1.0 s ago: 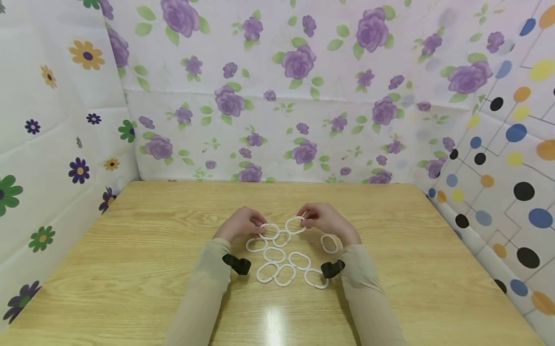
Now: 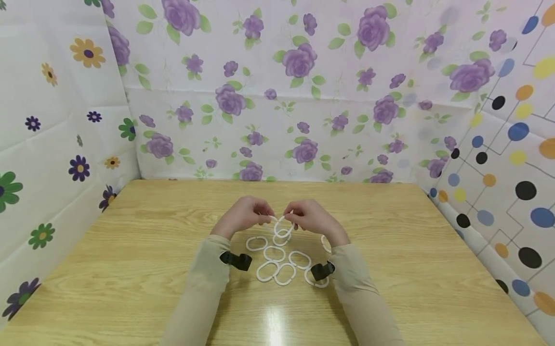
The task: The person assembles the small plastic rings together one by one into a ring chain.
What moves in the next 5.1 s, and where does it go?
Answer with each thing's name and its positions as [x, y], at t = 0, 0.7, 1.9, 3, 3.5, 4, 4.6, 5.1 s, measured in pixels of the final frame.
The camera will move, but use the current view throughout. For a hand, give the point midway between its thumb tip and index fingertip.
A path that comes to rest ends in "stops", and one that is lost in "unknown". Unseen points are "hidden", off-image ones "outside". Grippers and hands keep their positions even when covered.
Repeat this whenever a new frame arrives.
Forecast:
white plastic ring: [271, 219] [274, 218] [277, 219] [278, 222] [273, 229] [271, 230] [273, 233] [275, 234]
white plastic ring: [284, 227] [282, 226] [292, 212] [279, 216] [273, 216] [272, 218] stops
white plastic ring: [281, 237] [281, 237] [281, 237] [281, 237] [281, 237] [285, 246] [291, 238] [294, 213]
right hand: [281, 216] [281, 215] [294, 206] [284, 217] [278, 236] [283, 245] [288, 232] [293, 214]

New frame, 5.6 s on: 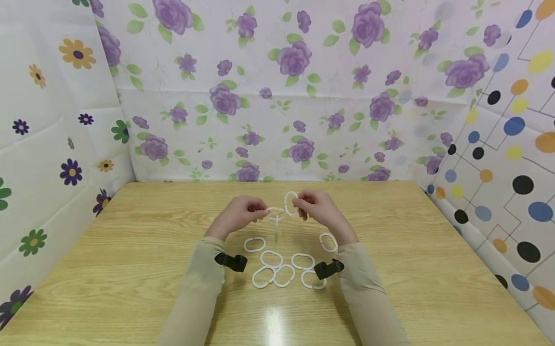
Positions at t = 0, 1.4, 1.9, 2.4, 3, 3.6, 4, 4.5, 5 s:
white plastic ring: [291, 203] [283, 206] [282, 205] [274, 206] [269, 201] [269, 202] [270, 205] stops
white plastic ring: [271, 259] [271, 259] [271, 259] [271, 259] [271, 259] [273, 256] [280, 256] [288, 261] [292, 264]
left hand: [266, 213] [272, 213] [271, 211] [264, 204] [258, 199] [259, 201] [261, 202] stops
right hand: [290, 203] [284, 208] [281, 211] [279, 219] [264, 259] [269, 258] [269, 259] [275, 254] [286, 253]

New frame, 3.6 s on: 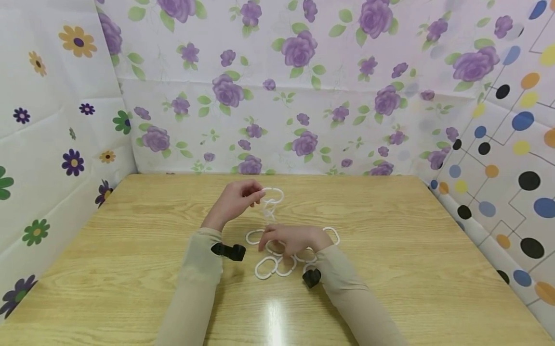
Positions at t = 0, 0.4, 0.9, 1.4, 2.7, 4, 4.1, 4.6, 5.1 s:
white plastic ring: [270, 219] [272, 220] [276, 222] [276, 224] [279, 227] [284, 237] [280, 239] [278, 238] [272, 232]
white plastic ring: [270, 208] [272, 208] [272, 209] [275, 211] [282, 217] [285, 224] [285, 226] [278, 224] [268, 215]
white plastic ring: [272, 195] [273, 198] [274, 199] [275, 200] [278, 203] [282, 210] [282, 212] [279, 209] [266, 200]
white plastic ring: [276, 249] [283, 249] [290, 254] [294, 257] [293, 205] [288, 200] [286, 199] [280, 198] [272, 188]
left hand: [262, 194] [264, 195] [264, 196] [266, 197] [273, 204] [276, 207] [276, 208] [270, 201] [264, 189]
right hand: [271, 251] [272, 252] [278, 247] [288, 246] [293, 195] [288, 191] [287, 191] [284, 195] [283, 202]

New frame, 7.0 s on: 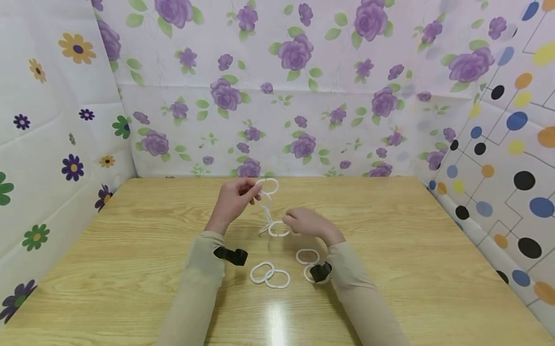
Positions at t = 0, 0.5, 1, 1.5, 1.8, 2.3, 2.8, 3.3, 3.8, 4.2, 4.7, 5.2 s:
white plastic ring: [267, 216] [266, 217] [269, 221] [274, 224] [277, 226] [276, 228] [277, 227] [280, 224] [283, 232] stops
white plastic ring: [264, 200] [266, 203] [270, 208] [275, 214] [277, 217] [285, 219] hidden hidden hidden hidden hidden hidden
white plastic ring: [266, 186] [270, 191] [274, 196] [278, 201] [282, 204] [285, 206] [285, 205] [285, 205] [287, 213] stops
white plastic ring: [279, 229] [296, 219] [297, 212] [299, 201] [297, 192] [292, 192] [286, 195] [285, 194] [291, 205] [291, 206] [288, 206] [287, 200]
left hand: [259, 187] [262, 192] [266, 196] [272, 200] [276, 204] [279, 206] [278, 204] [279, 204] [277, 201] [283, 205] stops
right hand: [284, 221] [299, 209] [298, 206] [303, 199] [304, 190] [297, 188] [290, 191] [289, 191] [292, 197] [289, 202] [287, 203] [302, 213]

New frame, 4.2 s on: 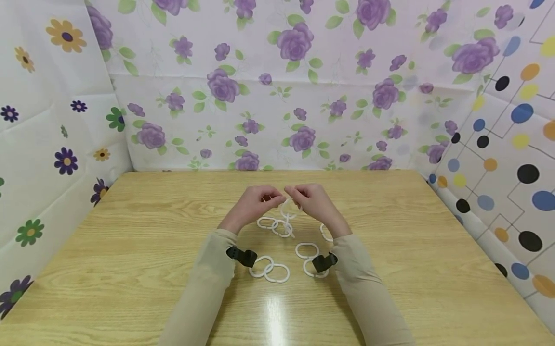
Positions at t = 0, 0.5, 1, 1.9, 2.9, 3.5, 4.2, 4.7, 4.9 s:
white plastic ring: [290, 200] [288, 201] [286, 194] [286, 200] [286, 201] [286, 201] [287, 202] [299, 218] [292, 216]
white plastic ring: [329, 232] [329, 232] [329, 232] [335, 241] [319, 215] [303, 207] [302, 206] [301, 204] [298, 201]
right hand: [289, 196] [286, 197] [301, 207] [326, 232] [316, 205] [300, 199] [298, 199] [299, 195] [299, 194]

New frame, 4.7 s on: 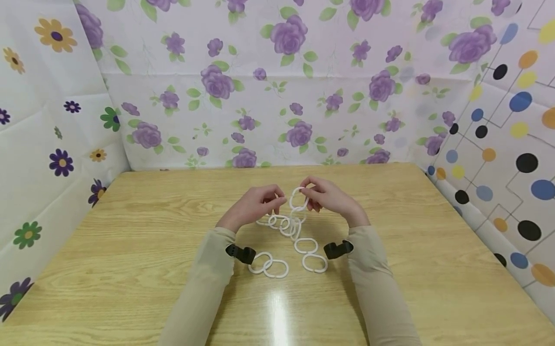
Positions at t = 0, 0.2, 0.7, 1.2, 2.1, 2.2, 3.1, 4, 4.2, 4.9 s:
white plastic ring: [297, 213] [290, 212] [290, 209] [277, 207] hidden hidden hidden hidden hidden hidden
white plastic ring: [298, 199] [295, 197] [290, 196] [278, 196] [279, 197] [279, 197] [280, 200] [280, 202] [283, 206] [284, 204]
white plastic ring: [306, 246] [306, 246] [306, 246] [306, 246] [303, 204] [302, 198] [291, 192] [288, 194] [288, 195] [286, 189]
left hand: [282, 201] [282, 199] [279, 201] [269, 197] [271, 198] stops
right hand: [296, 191] [296, 190] [293, 196] [299, 234] [298, 199] [299, 195] [289, 192] [285, 196] stops

